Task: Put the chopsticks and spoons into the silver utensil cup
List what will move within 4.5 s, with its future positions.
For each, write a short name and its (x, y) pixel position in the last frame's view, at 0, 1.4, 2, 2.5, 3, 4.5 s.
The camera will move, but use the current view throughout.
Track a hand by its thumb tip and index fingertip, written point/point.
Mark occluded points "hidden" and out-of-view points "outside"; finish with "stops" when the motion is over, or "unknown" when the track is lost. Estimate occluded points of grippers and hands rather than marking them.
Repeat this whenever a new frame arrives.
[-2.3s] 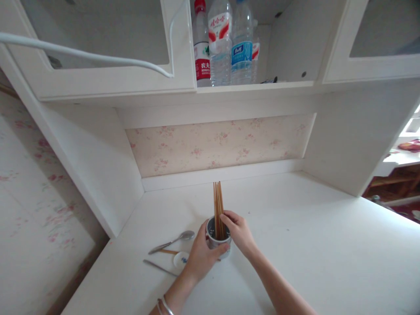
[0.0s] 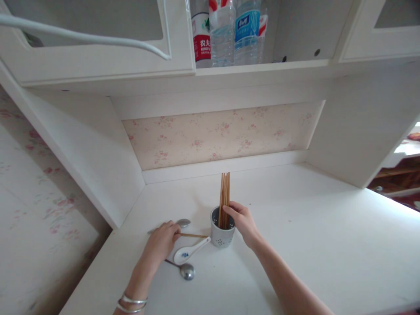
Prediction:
single wooden chopstick: (190, 235) (170, 207) (175, 207) (204, 197) (211, 201) (210, 201)
left hand: (177, 234)/(180, 237) (170, 209)/(172, 208) (175, 207)/(175, 204) (207, 201)/(206, 198) (215, 207)/(216, 208) (216, 214)/(217, 206)

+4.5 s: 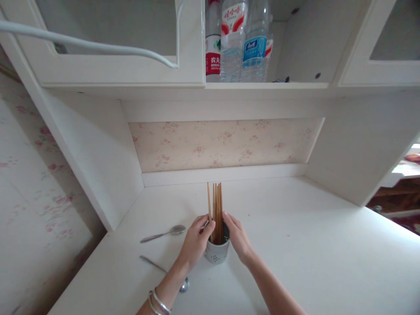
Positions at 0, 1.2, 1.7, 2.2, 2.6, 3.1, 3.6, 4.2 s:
silver utensil cup: (217, 246) (218, 237) (218, 236) (214, 248) (218, 244) (220, 245) (220, 244) (218, 250)
oval metal spoon: (165, 234) (148, 239) (135, 230) (200, 209) (236, 207) (230, 211) (228, 221) (228, 223)
round metal spoon: (164, 270) (164, 270) (164, 270) (164, 270) (164, 270) (164, 270) (164, 270) (173, 276)
left hand: (215, 223)/(216, 214) (222, 247)/(208, 219) (219, 246)/(207, 218) (226, 248)/(215, 219) (229, 247)/(215, 220) (230, 247)/(217, 220) (230, 249)/(218, 218) (168, 268)/(173, 259)
right hand: (225, 212)/(215, 219) (157, 240)/(157, 239) (152, 232)/(147, 226) (200, 212)/(195, 207) (237, 205)/(241, 204) (229, 214)/(231, 209) (222, 223)/(226, 208) (215, 238)/(219, 216)

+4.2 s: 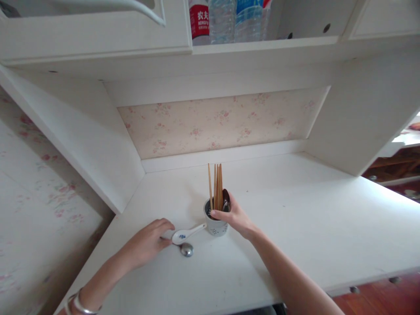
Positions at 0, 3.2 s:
silver utensil cup: (217, 221) (205, 215)
white ceramic spoon: (185, 234) (189, 188)
left hand: (173, 240)/(177, 233) (216, 220)/(208, 203)
right hand: (213, 212)/(217, 193) (182, 200)/(181, 177)

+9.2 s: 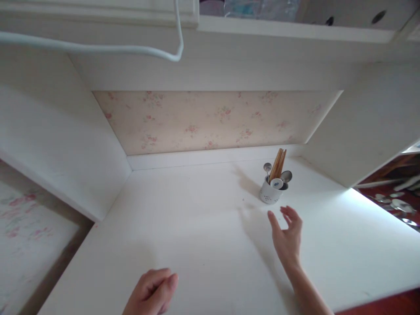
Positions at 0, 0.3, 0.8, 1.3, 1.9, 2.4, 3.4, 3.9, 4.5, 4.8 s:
silver utensil cup: (272, 192) (272, 192) (272, 192) (272, 192) (272, 192) (275, 189) (217, 227) (202, 245) (197, 253) (221, 246)
bunch of wooden chopsticks: (278, 164) (278, 164) (278, 164) (278, 164) (278, 164) (278, 164) (187, 203) (182, 213) (182, 229) (172, 228)
oval metal spoon: (285, 178) (285, 178) (285, 178) (285, 178) (285, 178) (286, 177) (199, 202) (190, 204) (177, 208) (172, 210)
white ceramic spoon: (276, 184) (276, 184) (276, 184) (276, 184) (276, 184) (277, 183) (196, 211) (181, 212) (171, 211) (163, 204)
left hand: (175, 266)/(160, 293) (189, 225)/(179, 243) (195, 232)/(182, 243) (193, 240)/(181, 251) (191, 236)/(180, 248) (201, 214)/(199, 223) (182, 199)/(185, 198) (178, 198)/(182, 200) (170, 195)/(167, 195) (162, 185)/(157, 185)
right hand: (270, 213)/(286, 206) (215, 233)/(215, 227) (202, 230)/(203, 236) (203, 238)/(204, 244) (244, 213)/(243, 215) (264, 188)/(280, 180) (214, 234)/(209, 221) (195, 243)/(191, 235) (195, 271)/(191, 248) (225, 247)/(211, 237)

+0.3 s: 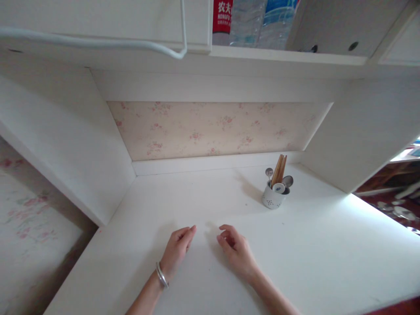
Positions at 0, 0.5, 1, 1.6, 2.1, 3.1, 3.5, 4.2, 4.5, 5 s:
silver utensil cup: (274, 196) (274, 196) (274, 196) (274, 196) (277, 193) (224, 229) (210, 245) (206, 252) (229, 247) (243, 246)
bunch of wooden chopsticks: (279, 170) (279, 170) (279, 170) (279, 170) (279, 169) (193, 205) (189, 215) (188, 232) (178, 231) (158, 212)
oval metal spoon: (287, 183) (287, 183) (287, 183) (287, 183) (287, 181) (205, 205) (195, 208) (182, 212) (177, 214) (174, 209)
white ceramic spoon: (278, 188) (278, 188) (278, 188) (278, 188) (278, 188) (202, 213) (188, 214) (176, 215) (169, 208) (173, 200)
left hand: (195, 227)/(185, 245) (202, 235)/(189, 247) (199, 242)/(187, 254) (198, 238)/(187, 252) (207, 217)/(204, 227) (187, 203)/(190, 202) (184, 202)/(187, 204) (175, 199)/(173, 199) (168, 189)/(163, 189) (181, 183)/(183, 180)
right hand: (221, 237)/(220, 231) (208, 233)/(209, 240) (209, 241)/(210, 248) (248, 216)/(247, 218) (266, 192)/(282, 185) (221, 234)/(215, 223) (204, 242)/(199, 236) (205, 268)/(199, 248) (232, 247)/(217, 239) (248, 237)/(231, 237)

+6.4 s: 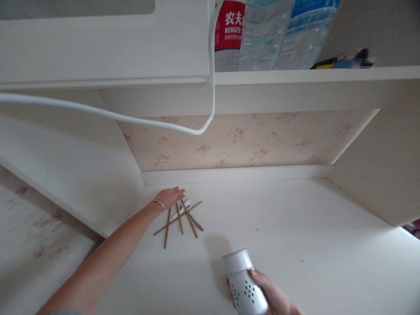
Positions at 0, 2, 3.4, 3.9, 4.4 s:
silver utensil cup: (245, 283) (210, 190) stops
bunch of wooden chopsticks: (178, 219) (172, 218) (172, 218) (172, 218) (172, 225)
left hand: (183, 196)/(184, 194) (191, 295)/(193, 304) (205, 258)/(195, 275) (172, 192)/(170, 189) (189, 196)/(184, 193)
right hand: (249, 269)/(233, 273) (213, 265)/(212, 267) (213, 264)/(211, 266) (213, 263)/(211, 266) (214, 261)/(210, 263)

